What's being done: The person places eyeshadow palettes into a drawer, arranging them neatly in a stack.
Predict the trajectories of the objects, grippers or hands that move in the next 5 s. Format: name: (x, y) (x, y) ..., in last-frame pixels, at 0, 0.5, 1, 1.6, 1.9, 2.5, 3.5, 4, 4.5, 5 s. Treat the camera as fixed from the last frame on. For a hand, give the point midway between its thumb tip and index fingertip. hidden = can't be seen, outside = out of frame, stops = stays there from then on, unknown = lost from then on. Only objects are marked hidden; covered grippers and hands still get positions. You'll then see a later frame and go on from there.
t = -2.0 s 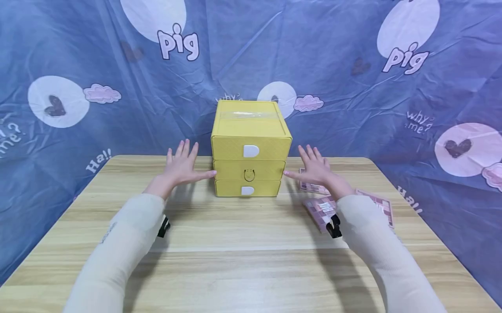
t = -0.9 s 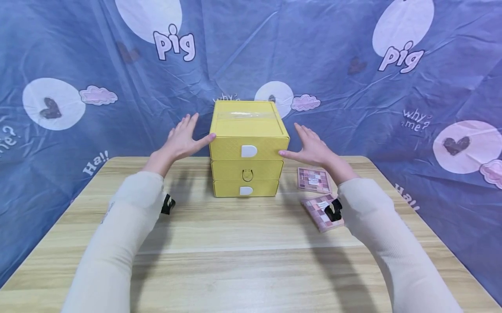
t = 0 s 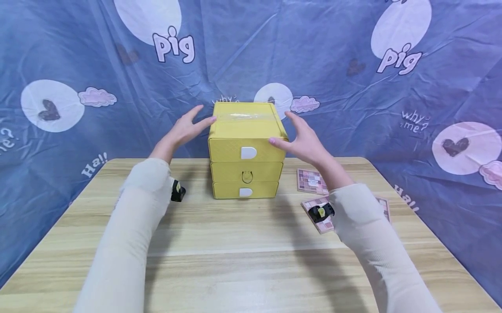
yellow plastic drawer with white handle: (248, 150) (248, 150) (248, 150) (248, 150) (248, 150) (249, 153) (250, 160) (252, 164) (253, 168) (253, 171)
right hand: (283, 123) (287, 127) (273, 146) (255, 158) (254, 159) (256, 162) (257, 175) (262, 185) (264, 192) (264, 197)

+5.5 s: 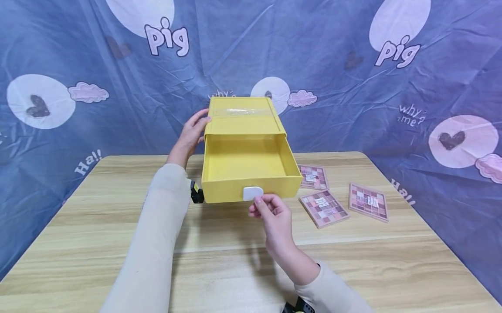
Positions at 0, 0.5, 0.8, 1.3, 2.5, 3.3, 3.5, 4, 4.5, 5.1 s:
right hand: (263, 202) (263, 204) (264, 205) (272, 211) (320, 200) (338, 210) (337, 212) (338, 218) stops

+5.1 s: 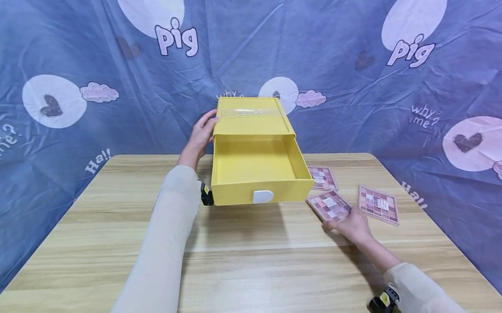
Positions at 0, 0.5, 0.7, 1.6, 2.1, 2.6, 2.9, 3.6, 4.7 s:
pink eyeshadow palette: (331, 209) (333, 201) (333, 200) (335, 165) (333, 147) (324, 133) (316, 132) (283, 135) (254, 151)
right hand: (345, 219) (350, 207) (348, 206) (352, 173) (353, 152) (341, 141) (338, 135) (305, 137) (275, 152)

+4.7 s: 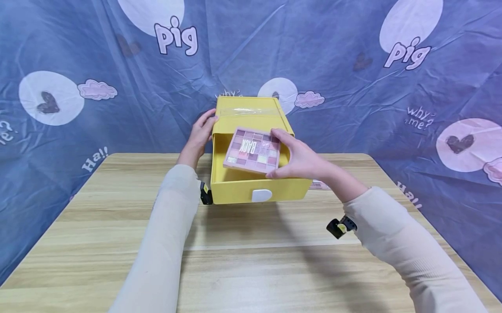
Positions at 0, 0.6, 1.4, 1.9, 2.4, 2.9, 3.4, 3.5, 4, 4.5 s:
pink eyeshadow palette: (253, 151) (249, 154) (240, 163) (240, 168) stops
right hand: (274, 153) (268, 154) (261, 160) (255, 168) (254, 171) (256, 168) (258, 164) (258, 162) (272, 139) (319, 110)

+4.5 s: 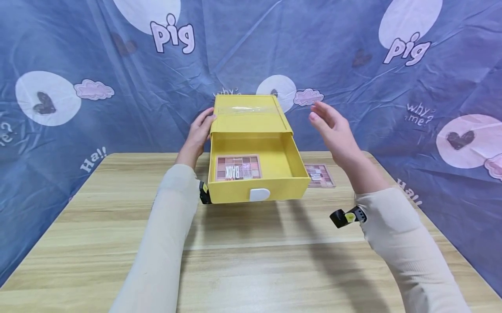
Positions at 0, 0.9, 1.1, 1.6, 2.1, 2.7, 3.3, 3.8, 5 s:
pink eyeshadow palette: (318, 176) (318, 176) (318, 176) (318, 176) (314, 174) (314, 173) (315, 172) (318, 173) (317, 153)
right hand: (318, 108) (331, 152) (329, 163) (328, 176) (327, 181) unknown

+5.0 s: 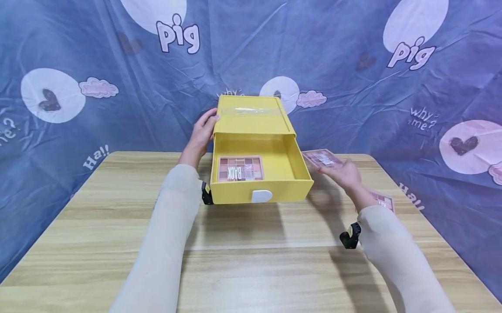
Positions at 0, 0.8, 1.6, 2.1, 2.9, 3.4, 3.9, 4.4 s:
pink eyeshadow palette: (324, 161) (325, 141) (324, 126) (308, 123) (277, 134) (260, 150) (254, 157) (248, 160)
right hand: (338, 168) (348, 143) (343, 132) (328, 131) (306, 135) (287, 148) (280, 153) (272, 155)

